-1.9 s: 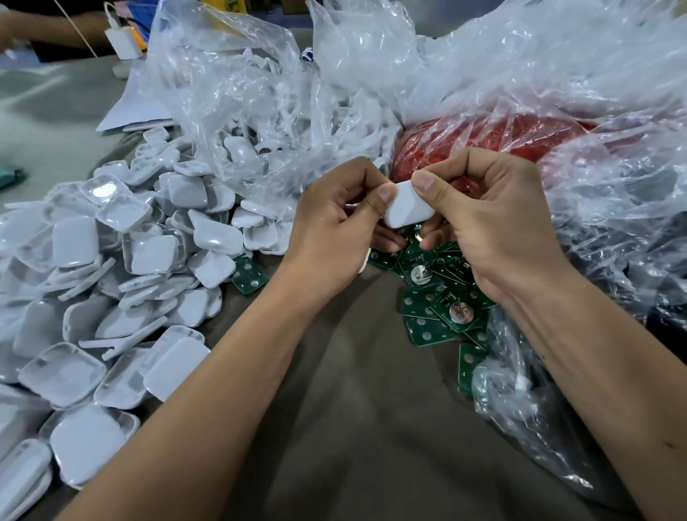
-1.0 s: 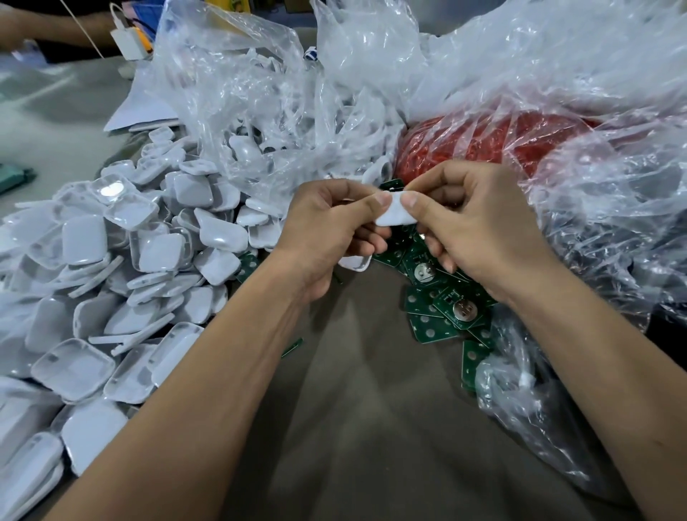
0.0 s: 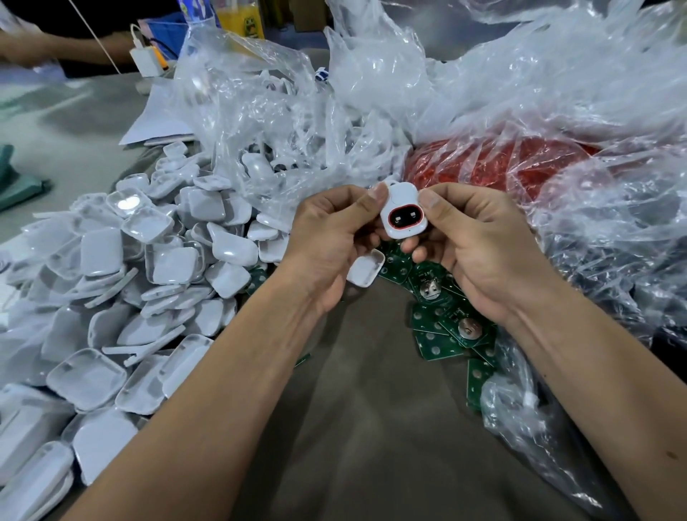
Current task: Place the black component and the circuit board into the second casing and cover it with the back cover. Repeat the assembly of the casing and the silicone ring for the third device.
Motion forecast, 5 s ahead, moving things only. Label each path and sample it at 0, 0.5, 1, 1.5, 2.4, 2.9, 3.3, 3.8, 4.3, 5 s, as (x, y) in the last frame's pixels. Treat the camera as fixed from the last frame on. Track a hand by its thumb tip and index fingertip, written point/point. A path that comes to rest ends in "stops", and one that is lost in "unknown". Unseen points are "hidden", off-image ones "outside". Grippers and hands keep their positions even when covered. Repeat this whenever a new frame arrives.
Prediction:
assembled white device with red-ringed black face: (403, 211) (440, 124) hidden hidden hidden hidden hidden hidden hidden hidden
white front casing with holes: hidden hidden hidden hidden hidden hidden hidden hidden (331, 156) (619, 219)
left hand: (383, 195)/(386, 214) (404, 93)/(415, 122) (414, 61)/(416, 52) (437, 55)/(442, 53) (286, 196)/(277, 186) (290, 209)/(293, 199) (263, 196)/(281, 200) (292, 189)/(313, 171) (304, 122)/(308, 158) (625, 193)/(615, 220)
right hand: (422, 197)/(406, 213) (451, 114)/(436, 108) (478, 8)/(458, 2) (520, 31)/(512, 42) (304, 198)/(310, 189) (333, 224)/(343, 212) (304, 222)/(299, 208) (321, 196)/(317, 210) (351, 154)/(352, 153) (640, 379)/(659, 345)

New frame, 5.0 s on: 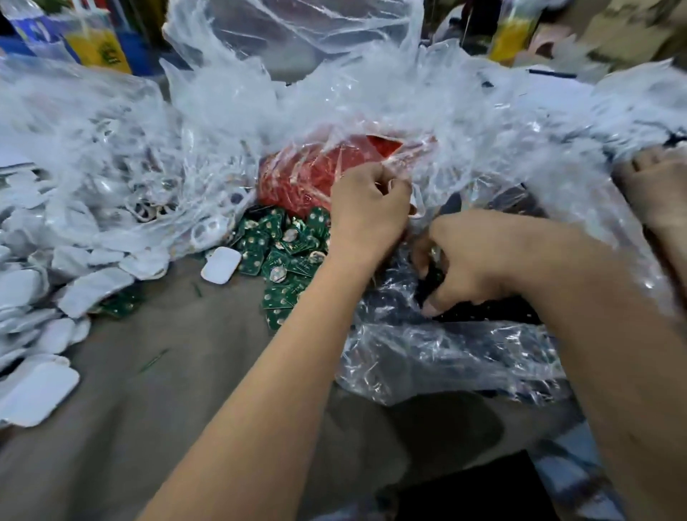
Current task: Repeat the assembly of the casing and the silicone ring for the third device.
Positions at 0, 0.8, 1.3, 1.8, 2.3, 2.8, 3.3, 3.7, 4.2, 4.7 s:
white front casing with holes: (399, 200) (370, 177) (368, 177) (330, 176) (283, 180) (288, 178) (198, 229) (218, 232) (220, 234) (226, 239)
red silicone ring: hidden hidden hidden hidden hidden (371, 109) (234, 212) (250, 214) (242, 214) (227, 221)
left hand: (398, 181)/(398, 201) (366, 157)/(373, 179) (352, 163)/(364, 178) (329, 178)/(335, 177) (291, 197)/(299, 174) (272, 167)/(291, 146) (220, 226)/(213, 204) (217, 233)/(222, 211) (237, 235)/(238, 230) (218, 214)/(235, 221)
right hand: (419, 311)/(430, 285) (406, 226)/(420, 223) (385, 156)/(373, 159) (365, 144)/(364, 141) (371, 131)/(381, 127) (372, 111)/(369, 97) (228, 215)/(218, 208) (244, 211)/(242, 209) (247, 207)/(245, 205) (239, 207)/(226, 202)

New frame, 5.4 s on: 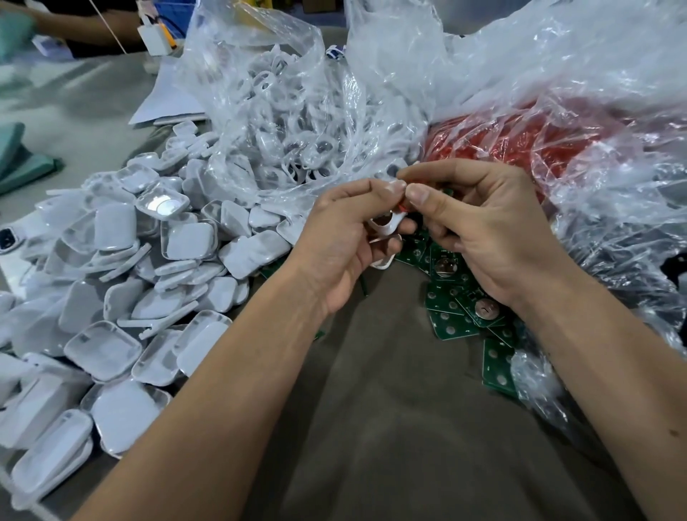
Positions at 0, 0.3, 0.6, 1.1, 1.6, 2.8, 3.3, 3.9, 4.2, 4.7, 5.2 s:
white front casing with holes: (388, 219) (394, 210) (378, 196) (375, 196) (370, 200) (376, 195) (413, 192) stops
red silicone ring: (404, 198) (408, 194) (414, 188) (413, 187) (410, 185) (418, 194) stops
left hand: (401, 193)/(407, 199) (398, 192)/(412, 198) (400, 195)/(411, 197) (401, 188)/(404, 199) (397, 194)/(403, 197) (380, 201)/(406, 165) (403, 217)/(413, 170) (410, 216)/(410, 167) stops
right hand: (415, 192)/(406, 179) (421, 188)/(413, 177) (421, 183)/(415, 173) (418, 182)/(421, 172) (417, 185)/(419, 181) (427, 199)/(427, 188) (434, 181)/(430, 176) (435, 182)/(431, 179) (436, 179)/(432, 174) (437, 179)/(431, 174) (435, 184)/(427, 178)

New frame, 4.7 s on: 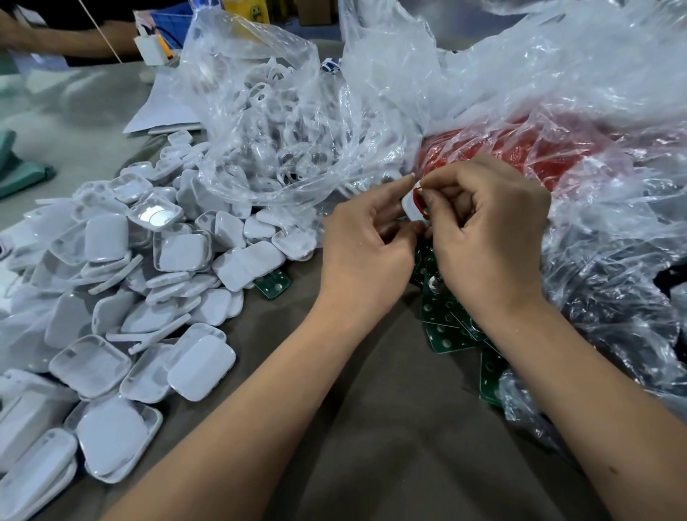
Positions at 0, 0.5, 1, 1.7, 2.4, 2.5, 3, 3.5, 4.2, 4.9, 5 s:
white front casing with holes: (414, 204) (411, 204) (408, 209) (394, 218) (410, 229) (409, 232) (418, 236) (413, 223) (380, 185) (382, 205) (382, 203)
red silicone ring: (420, 203) (418, 205) (415, 208) (398, 215) (409, 218) (410, 218) (418, 220) hidden hidden (391, 205) (392, 204)
left hand: (408, 225)/(407, 176) (406, 225)/(406, 175) (415, 230)/(410, 188) (404, 236)/(402, 198) (397, 215)/(409, 214) (397, 217)/(410, 215) (401, 226)/(419, 213) (401, 218)/(418, 195) (396, 181)/(369, 163) (370, 199)/(383, 208) (368, 192)/(387, 209)
right hand: (432, 191)/(426, 187) (430, 196)/(422, 190) (419, 199)/(418, 193) (408, 221)/(405, 213) (408, 217)/(406, 214) (407, 218)/(405, 215) (415, 234)/(433, 217) (420, 207)/(418, 214) (433, 226)/(417, 190) (406, 214)/(413, 196) (406, 211)/(414, 192)

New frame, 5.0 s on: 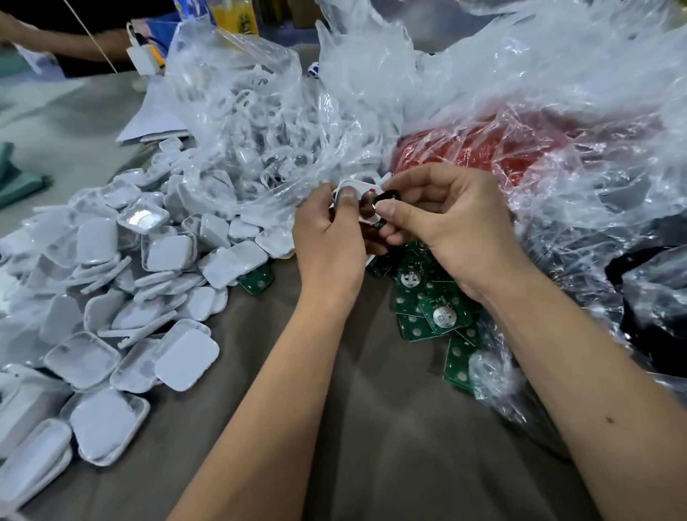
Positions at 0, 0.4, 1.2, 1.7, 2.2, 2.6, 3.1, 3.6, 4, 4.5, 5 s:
white front casing with holes: (357, 202) (349, 197) (375, 197) (393, 200) (392, 203) (394, 204) (388, 210) (366, 209) (395, 177) (397, 179) (408, 164)
red silicone ring: (367, 202) (359, 197) hidden hidden hidden hidden hidden hidden hidden hidden (411, 166)
left hand: (344, 192)/(362, 207) (337, 190)/(359, 200) (371, 199)/(364, 210) (405, 213)/(390, 191) (396, 209)/(385, 197) (391, 204)/(388, 195) (390, 208)/(393, 201) (366, 205)/(374, 195) (393, 171)/(405, 178) (395, 173)/(415, 178) (403, 162)/(430, 160)
right hand: (377, 208)/(384, 191) (378, 216)/(375, 187) (399, 182)/(402, 179) (400, 181)/(407, 181) (398, 188)/(407, 190) (401, 194)/(407, 191) (399, 204)/(399, 203) (382, 221)/(374, 198) (407, 181)/(409, 169) (415, 155)/(405, 151) (407, 99)/(412, 118)

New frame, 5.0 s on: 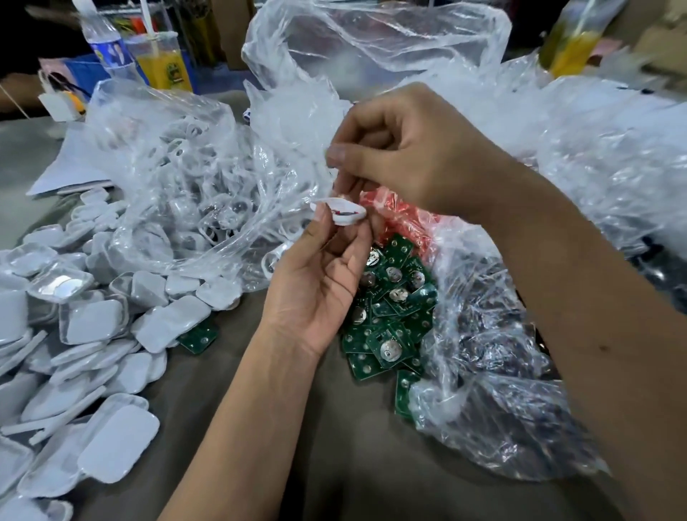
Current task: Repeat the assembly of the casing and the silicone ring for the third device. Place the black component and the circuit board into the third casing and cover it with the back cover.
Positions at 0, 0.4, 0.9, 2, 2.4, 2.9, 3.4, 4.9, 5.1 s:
white front casing with holes: (341, 211) (349, 184) (364, 187) (336, 192) (286, 243) (298, 264) (311, 263) (316, 265) (318, 264)
red silicone ring: (343, 213) (353, 189) (368, 193) (335, 193) (286, 246) hidden hidden hidden hidden
black oval component: hidden (353, 189) (367, 193) (335, 193) (287, 246) (302, 274) (316, 273) (314, 275) hidden
small white button: hidden hidden hidden hidden (313, 226) (329, 238) (320, 249) stops
left hand: (336, 210)/(361, 206) (350, 182)/(375, 175) (359, 183)/(385, 179) (325, 190)/(348, 187) (272, 242)/(287, 239) (299, 281)/(303, 257) (309, 281)/(316, 246) (310, 281)/(329, 246) (315, 275)/(329, 247)
right hand: (332, 156)/(339, 170) (493, 96)/(494, 99) (440, 152)/(446, 148) (424, 64)/(424, 67) (316, 233)/(312, 218) (329, 242)/(327, 230) (321, 248)/(318, 240) (317, 257)/(337, 236) (322, 256)/(330, 244)

